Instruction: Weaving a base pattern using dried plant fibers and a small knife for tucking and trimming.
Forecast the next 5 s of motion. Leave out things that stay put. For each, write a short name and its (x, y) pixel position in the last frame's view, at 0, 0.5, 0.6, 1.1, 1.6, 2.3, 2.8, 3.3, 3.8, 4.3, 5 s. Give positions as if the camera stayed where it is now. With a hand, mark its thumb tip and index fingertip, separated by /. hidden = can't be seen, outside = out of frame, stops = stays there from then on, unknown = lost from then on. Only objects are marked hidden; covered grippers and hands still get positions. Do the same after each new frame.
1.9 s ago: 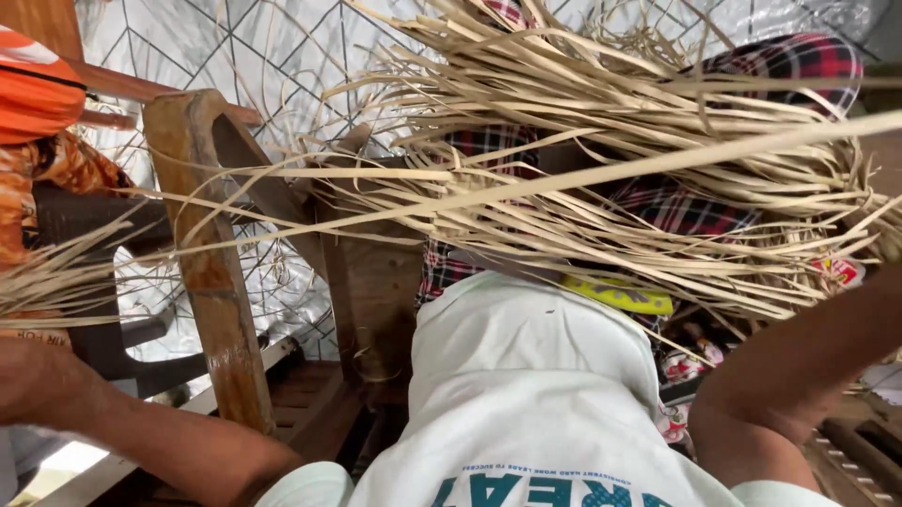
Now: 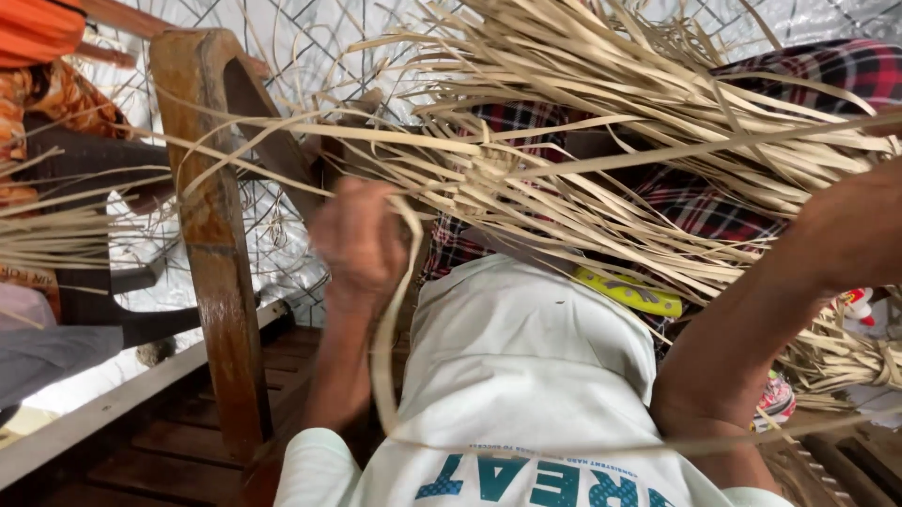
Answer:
partly woven fiber base with long loose ends: (482, 177) (482, 177) (482, 177) (469, 178) (462, 183) (463, 186) (484, 179) (483, 178) (487, 176) (483, 177) (467, 163)
single long dried fiber strip: (606, 163) (446, 182) (420, 239) (478, 244) (429, 207) (434, 201) (489, 132) (497, 128) (527, 130) (529, 133) hidden
left hand: (391, 190)/(397, 206) (78, 260)/(84, 246) (25, 276)/(39, 256) (142, 288)/(92, 281) (428, 217)/(420, 217) (433, 217)/(434, 211) (427, 215)/(430, 221) (422, 209)/(431, 221) (434, 209)/(437, 216) (435, 213)/(445, 216) (434, 207)/(412, 233)

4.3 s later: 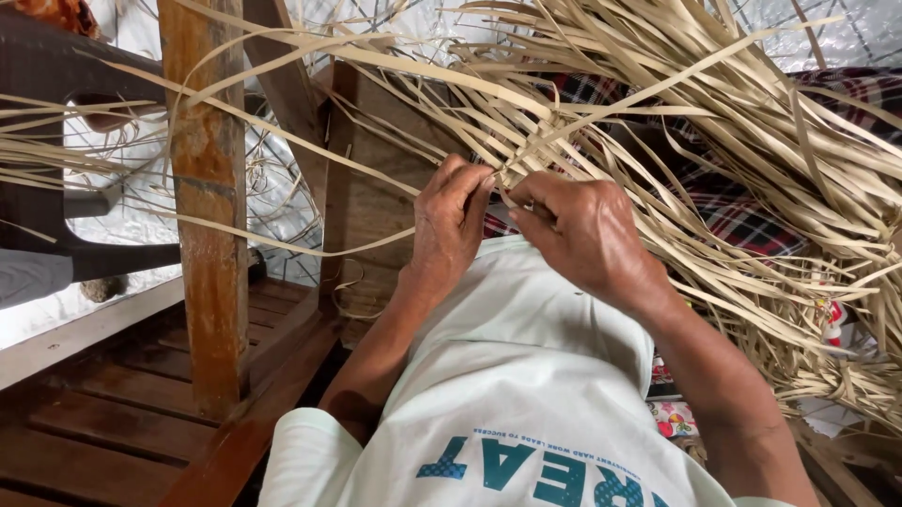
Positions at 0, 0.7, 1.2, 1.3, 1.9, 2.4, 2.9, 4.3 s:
partly woven fiber base with long loose ends: (530, 146) (527, 128) (530, 144) (530, 143) (537, 144) (532, 147) (536, 150) (506, 160)
left hand: (491, 176)/(499, 182) (489, 170)/(460, 195) (492, 160)/(489, 182) (487, 151)/(487, 168) (489, 155)/(494, 184) (489, 155)/(475, 191) (493, 169)/(486, 184) (491, 171)/(485, 192)
right hand: (515, 210)/(515, 210) (536, 204)/(500, 188) (462, 249)/(428, 243) (465, 245)/(420, 238) (547, 209)/(549, 199) (900, 219)/(885, 231) (564, 188)/(555, 173) (508, 148)/(513, 153)

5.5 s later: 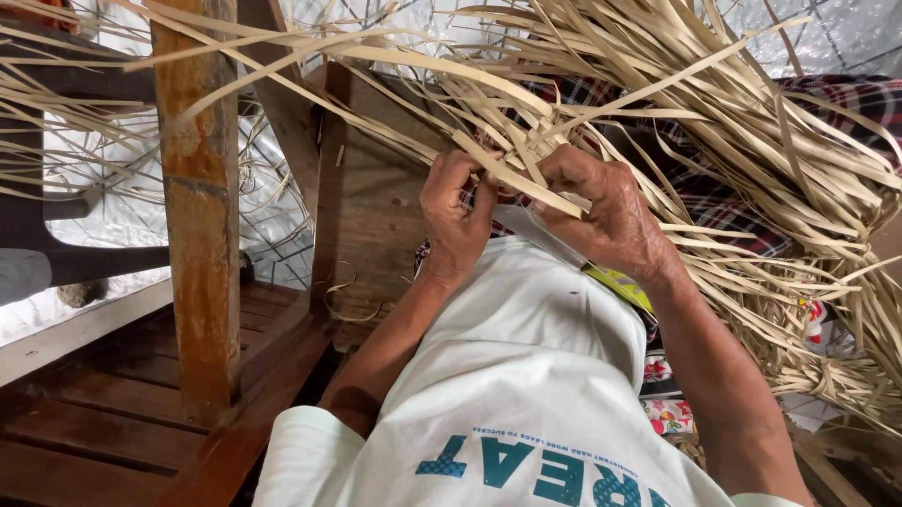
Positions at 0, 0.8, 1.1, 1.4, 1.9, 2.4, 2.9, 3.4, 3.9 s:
left hand: (491, 164)/(500, 152) (494, 159)/(498, 172) (493, 161)/(498, 167) (509, 163)/(505, 159) (503, 150)/(502, 150) (508, 158)/(515, 151) (511, 151)/(514, 148) (503, 155)/(506, 155) (518, 176)/(510, 170)
right hand: (532, 209)/(537, 193) (562, 166)/(528, 161) (542, 139)/(543, 122) (556, 135)/(542, 120) (536, 168)/(530, 162) (521, 170)/(531, 181) (529, 172)/(548, 166) (522, 174)/(547, 202) (522, 157)/(536, 171)

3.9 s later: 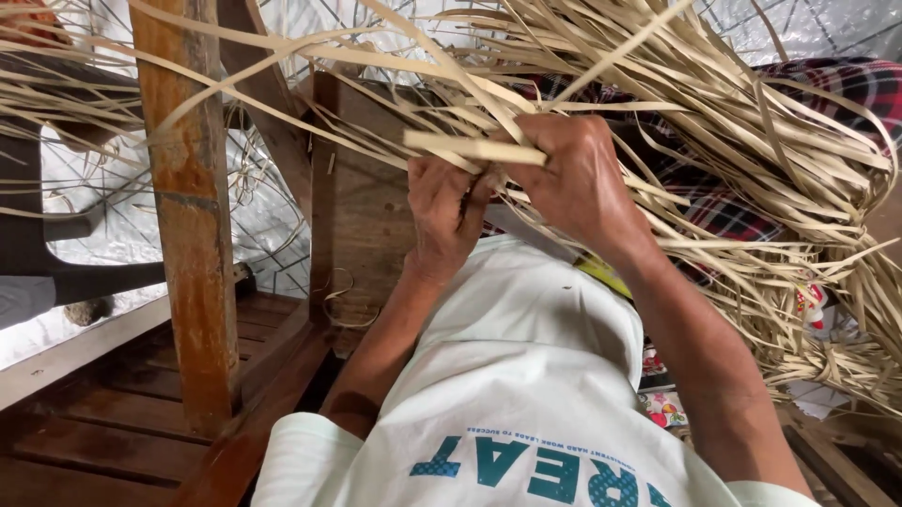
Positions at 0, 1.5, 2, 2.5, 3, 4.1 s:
partly woven fiber base with long loose ends: (505, 141) (501, 156) (514, 149) (524, 145) (516, 135) (521, 156)
left hand: (497, 176)/(489, 170) (491, 167)/(457, 207) (488, 160)/(487, 158) (487, 145)/(486, 136) (492, 153)/(497, 143) (496, 161)/(487, 139)
right hand: (496, 157)/(510, 170) (455, 150)/(520, 144) (529, 188)/(526, 171) (530, 218)/(510, 192) (519, 161)/(535, 166) (533, 237)/(501, 180)

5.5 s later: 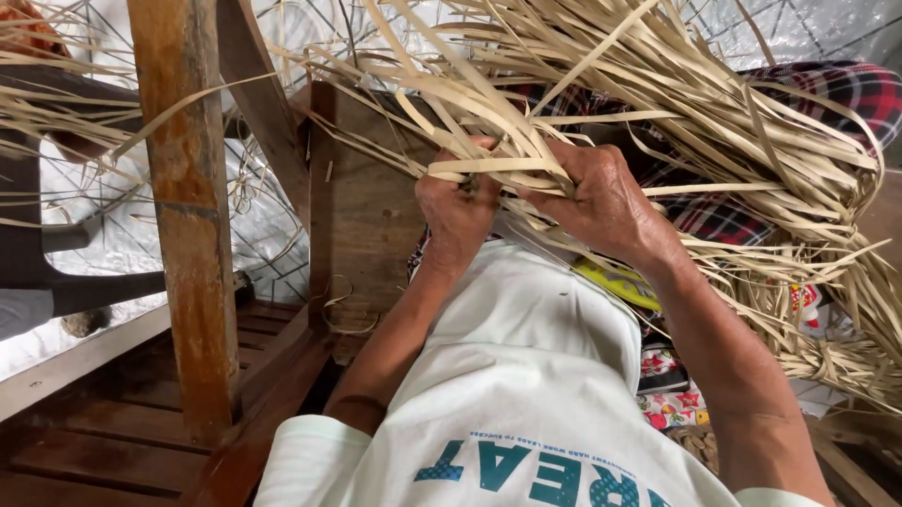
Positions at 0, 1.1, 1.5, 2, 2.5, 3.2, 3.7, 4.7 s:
left hand: (500, 157)/(491, 140) (497, 157)/(486, 150) (474, 166)/(463, 187) (504, 153)/(486, 140) (517, 159)/(510, 157) (510, 162)/(492, 146) (503, 145)/(489, 146) (518, 155)/(502, 182)
right hand: (521, 200)/(521, 180) (537, 198)/(543, 194) (497, 189)/(485, 165) (511, 114)/(531, 133) (505, 127)/(522, 128) (549, 177)/(550, 158) (554, 217)/(539, 184) (505, 110)/(509, 130)

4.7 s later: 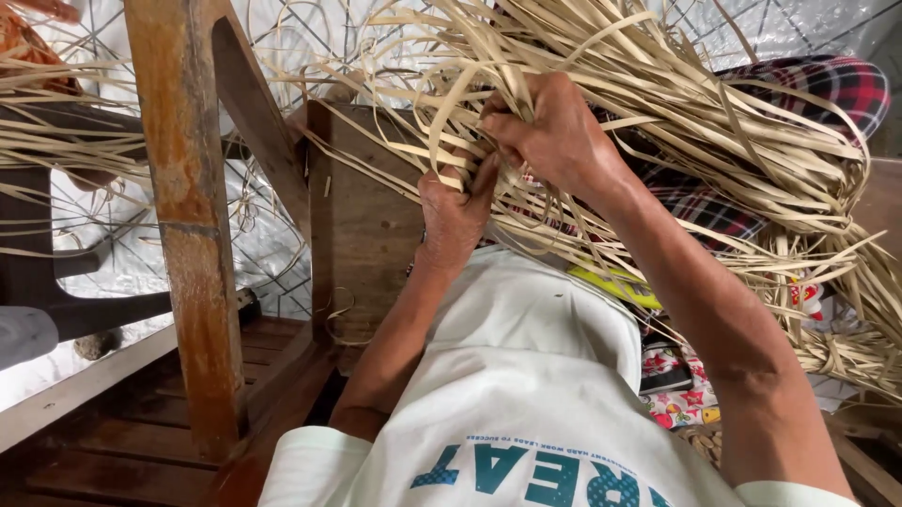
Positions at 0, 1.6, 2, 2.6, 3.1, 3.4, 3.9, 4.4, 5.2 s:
partly woven fiber base with long loose ends: (507, 172) (512, 176) (510, 187) (516, 186) (496, 178) (498, 186) (501, 203) (532, 250) (516, 129)
left hand: (503, 162)/(489, 189) (494, 147)/(480, 178) (497, 154)/(468, 199) (497, 157)/(481, 150) (452, 98)/(454, 87) unknown
right hand: (486, 119)/(491, 138) (529, 196)/(532, 183) unknown

